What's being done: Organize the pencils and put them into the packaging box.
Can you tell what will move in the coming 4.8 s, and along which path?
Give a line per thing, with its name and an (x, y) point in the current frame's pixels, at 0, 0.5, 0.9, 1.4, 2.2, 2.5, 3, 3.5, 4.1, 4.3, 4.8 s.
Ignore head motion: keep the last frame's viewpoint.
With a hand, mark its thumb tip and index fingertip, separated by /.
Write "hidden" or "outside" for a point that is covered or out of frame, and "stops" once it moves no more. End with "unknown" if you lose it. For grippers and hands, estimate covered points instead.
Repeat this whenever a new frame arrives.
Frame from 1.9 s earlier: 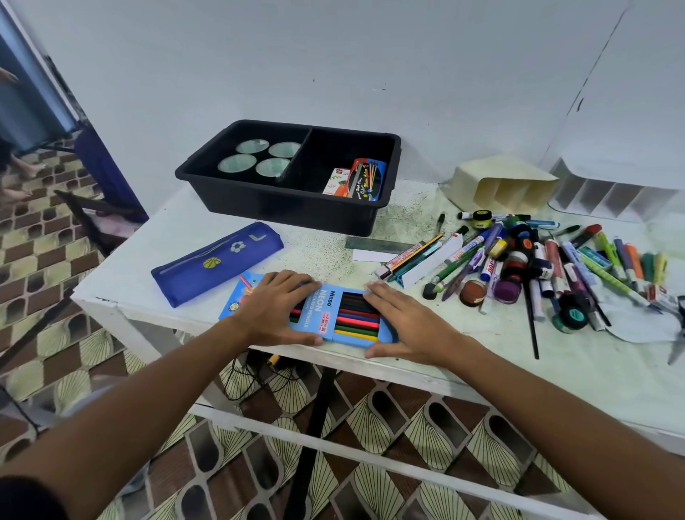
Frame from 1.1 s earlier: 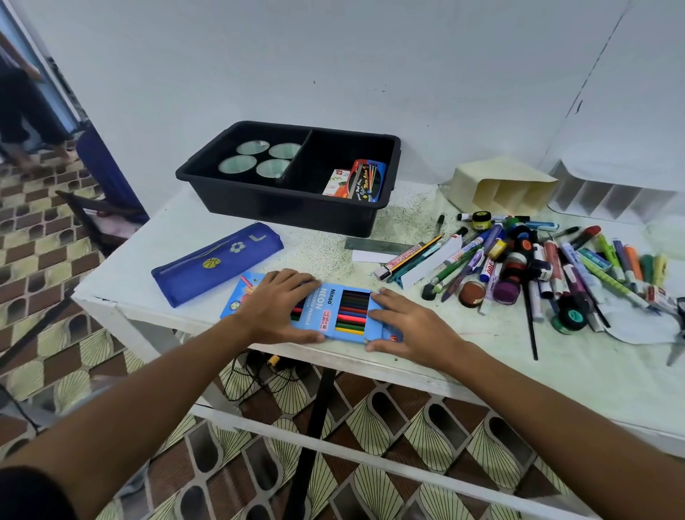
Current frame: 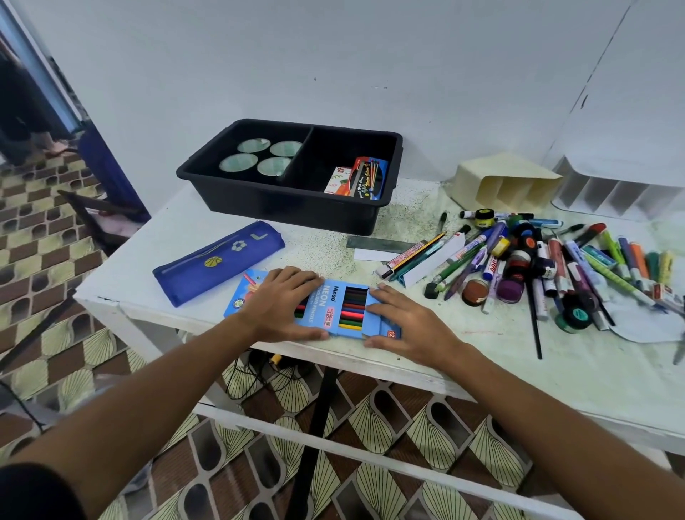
orange pencil: hidden hidden hidden hidden hidden outside outside outside outside outside (509, 465)
left hand: (330, 330)/(321, 280) (330, 331)/(322, 279) (332, 330)/(323, 278) (335, 333)/(324, 277) outside/(447, 519) outside outside outside outside outside (482, 454)/(451, 436)
right hand: (366, 341)/(369, 305) (370, 334)/(368, 305) (367, 334)/(366, 303) (367, 334)/(367, 300) outside outside outside outside outside outside (528, 451)/(513, 431)

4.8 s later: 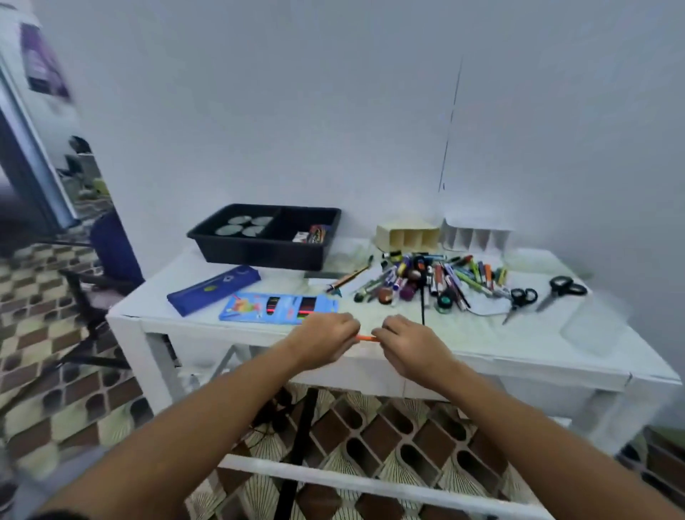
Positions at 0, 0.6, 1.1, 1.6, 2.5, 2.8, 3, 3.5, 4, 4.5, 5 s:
orange pencil: (371, 339) (331, 257) (299, 260) (319, 269) (330, 299) (320, 299) (316, 302) (312, 302) (315, 303) (318, 305) (309, 305)
left hand: (359, 336)/(347, 335) (324, 267)/(319, 258) (284, 268)/(288, 267) (280, 297)/(280, 277) (289, 325)/(299, 317) (289, 325)/(300, 318) (290, 323)/(299, 316) (293, 323)/(302, 314) (309, 315)/(313, 299) (313, 317)/(317, 307) (306, 311)/(303, 312)
right hand: (386, 339)/(381, 335) (338, 254)/(333, 248) (310, 255)/(307, 246) (320, 277)/(316, 276) (331, 303)/(329, 309) (334, 305)/(334, 310) (337, 302)/(341, 309) (332, 299)/(334, 305) (325, 309)/(329, 301) stops

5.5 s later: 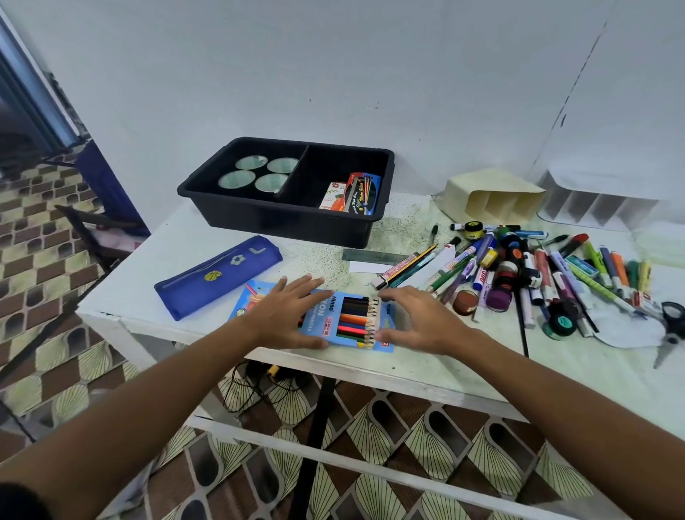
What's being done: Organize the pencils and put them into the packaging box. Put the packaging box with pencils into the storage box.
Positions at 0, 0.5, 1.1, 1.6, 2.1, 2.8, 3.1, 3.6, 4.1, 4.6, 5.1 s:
blue colored pencil box: (312, 316) (310, 316) (303, 314) (297, 313) (296, 313) (299, 254) (306, 228) (333, 187) (350, 194) stops
left hand: (330, 341)/(331, 290) (326, 340)/(330, 296) (328, 339)/(330, 296) (329, 339)/(329, 298) (326, 343)/(329, 294) (309, 266)/(287, 209) (314, 218)/(288, 174) (314, 194)/(320, 151) (341, 199)/(339, 165) (346, 204)/(348, 177) (354, 211)/(359, 190)
right hand: (373, 334)/(377, 292) (360, 345)/(365, 324) (342, 349)/(347, 310) (332, 344)/(342, 286) (334, 336)/(343, 265) (334, 251)/(356, 214) (329, 211)/(348, 181) (361, 157)/(362, 150) (379, 193)/(376, 163) (380, 197)/(382, 169) (380, 198)/(380, 172)

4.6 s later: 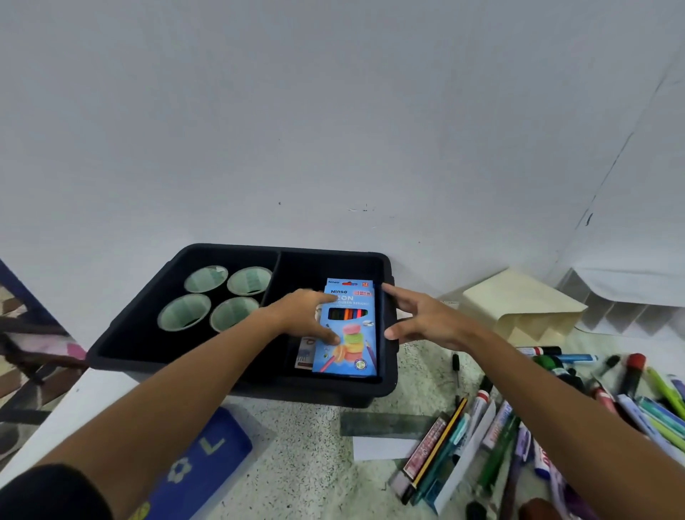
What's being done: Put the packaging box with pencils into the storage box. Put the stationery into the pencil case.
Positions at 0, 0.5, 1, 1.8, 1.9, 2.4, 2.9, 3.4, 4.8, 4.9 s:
blue pencil case: (187, 474) (187, 474) (187, 474) (215, 482) (236, 481) (268, 481) stops
yellow pencil and teal pens bunch: (440, 452) (440, 452) (440, 452) (440, 452) (440, 452) (440, 452) (440, 452) (444, 460) (416, 422) (424, 422)
white flat strip: (464, 458) (464, 458) (464, 458) (464, 458) (464, 458) (464, 458) (453, 482) (518, 387) (485, 396) (497, 394)
left hand: (338, 338)/(335, 292) (351, 354)/(352, 314) (203, 397)/(205, 366) outside/(224, 446) (218, 519)/(243, 450) outside/(289, 445) (382, 501)/(388, 443) (435, 442)/(426, 441) (421, 440)/(408, 426) (442, 465)/(421, 437)
right hand: (385, 337)/(380, 289) (386, 336)/(379, 293) (235, 371)/(218, 355) (219, 518)/(227, 448) (242, 518)/(254, 449) (290, 507)/(297, 452) (463, 450)/(443, 434) (517, 390)/(522, 398) (472, 430)/(474, 418) (479, 414)/(478, 405)

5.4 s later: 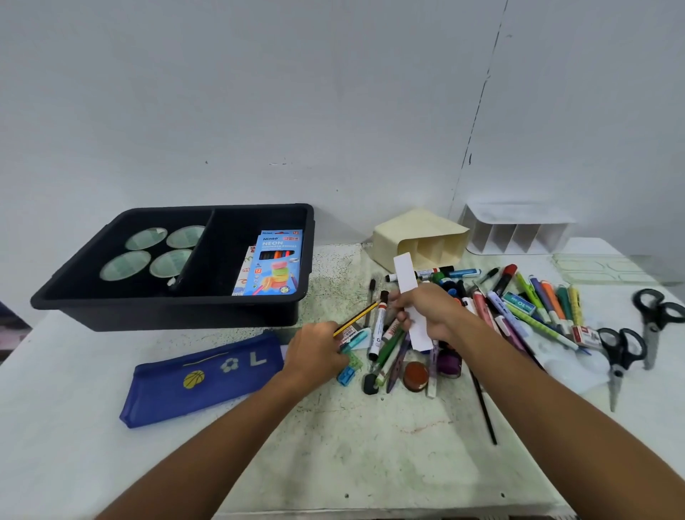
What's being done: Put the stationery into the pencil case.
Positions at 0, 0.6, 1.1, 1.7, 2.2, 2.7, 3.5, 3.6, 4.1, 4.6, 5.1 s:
blue pencil case: (202, 377) (202, 377) (202, 377) (202, 377) (202, 377) (202, 377) (202, 377) (210, 377) (209, 380) (203, 381) (214, 387)
yellow pencil and teal pens bunch: (345, 331) (331, 323) (268, 317) (290, 306) (338, 299) (357, 298) (316, 307) (290, 327) (259, 347) (262, 337) (269, 339)
white flat strip: (413, 302) (408, 299) (398, 294) (384, 287) (384, 296) (385, 271) (332, 308) (305, 321) (270, 336) (271, 327) (280, 330)
pink pencil lead case: (347, 336) (347, 336) (325, 346) (368, 281) (375, 289) (375, 273) (328, 298) (298, 309) (260, 327) (265, 314) (276, 317)
left hand: (344, 347)/(337, 337) (328, 339)/(331, 334) (268, 341)/(275, 332) (297, 314)/(299, 318) (320, 283)/(347, 295) (309, 277)/(332, 281) (245, 348)/(239, 340) (219, 384)/(203, 353) (183, 417)/(165, 355) (143, 340)/(164, 353) (170, 365)/(185, 367)
right hand: (394, 310)/(390, 302) (390, 306)/(386, 306) (334, 349)/(329, 335) (362, 287)/(356, 283) (348, 288)/(353, 283) (347, 268)/(350, 282) (295, 315)/(298, 310) (267, 344)/(270, 337) (238, 369)/(249, 349) (237, 354)/(244, 341) (246, 354)/(244, 347)

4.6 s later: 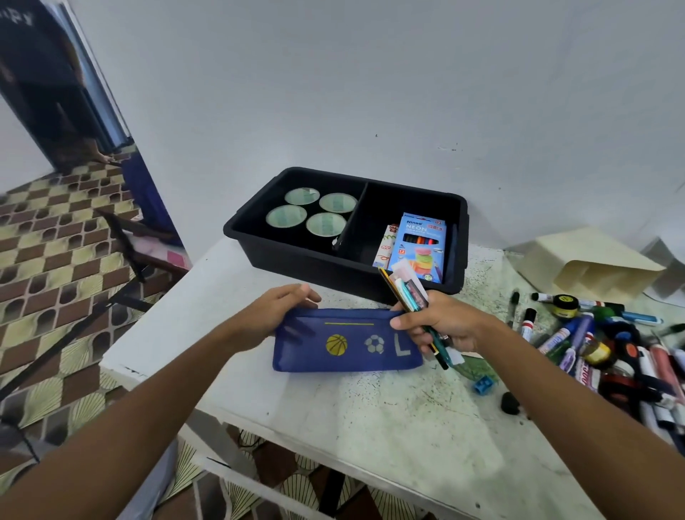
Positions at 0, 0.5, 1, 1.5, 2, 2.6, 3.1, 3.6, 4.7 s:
blue pencil case: (348, 341) (356, 350) (365, 350) (367, 358) (367, 343) (364, 344) (355, 345) stops
yellow pencil and teal pens bunch: (417, 319) (426, 323) (394, 259) (353, 349) hidden hidden hidden hidden hidden
white flat strip: (427, 312) (437, 318) (411, 262) hidden hidden hidden hidden hidden hidden
pink pencil lead case: (416, 297) (428, 304) (409, 258) (349, 334) hidden hidden hidden hidden hidden
small blue sharpener: (483, 385) (483, 385) (483, 385) (483, 385) (483, 385) (484, 382) (484, 380) (584, 332) hidden
grey ruler with white strip: (478, 346) (478, 346) (478, 346) (478, 346) (478, 346) (478, 346) (505, 344) (523, 349) (560, 308)
left hand: (308, 287)/(319, 304) (325, 317)/(334, 323) (334, 360)/(349, 316) (331, 361)/(348, 316) (349, 332)/(344, 295) (383, 349)/(387, 336) (456, 342)/(463, 333) (461, 330)/(474, 331) (502, 302)/(510, 301)
right hand: (390, 327)/(394, 317) (400, 331)/(394, 322) (372, 269)/(370, 261) (367, 352)/(363, 352) (384, 347)/(378, 315) (430, 340)/(420, 331) (476, 387)/(472, 371) (585, 327)/(572, 319) (531, 334)/(523, 335)

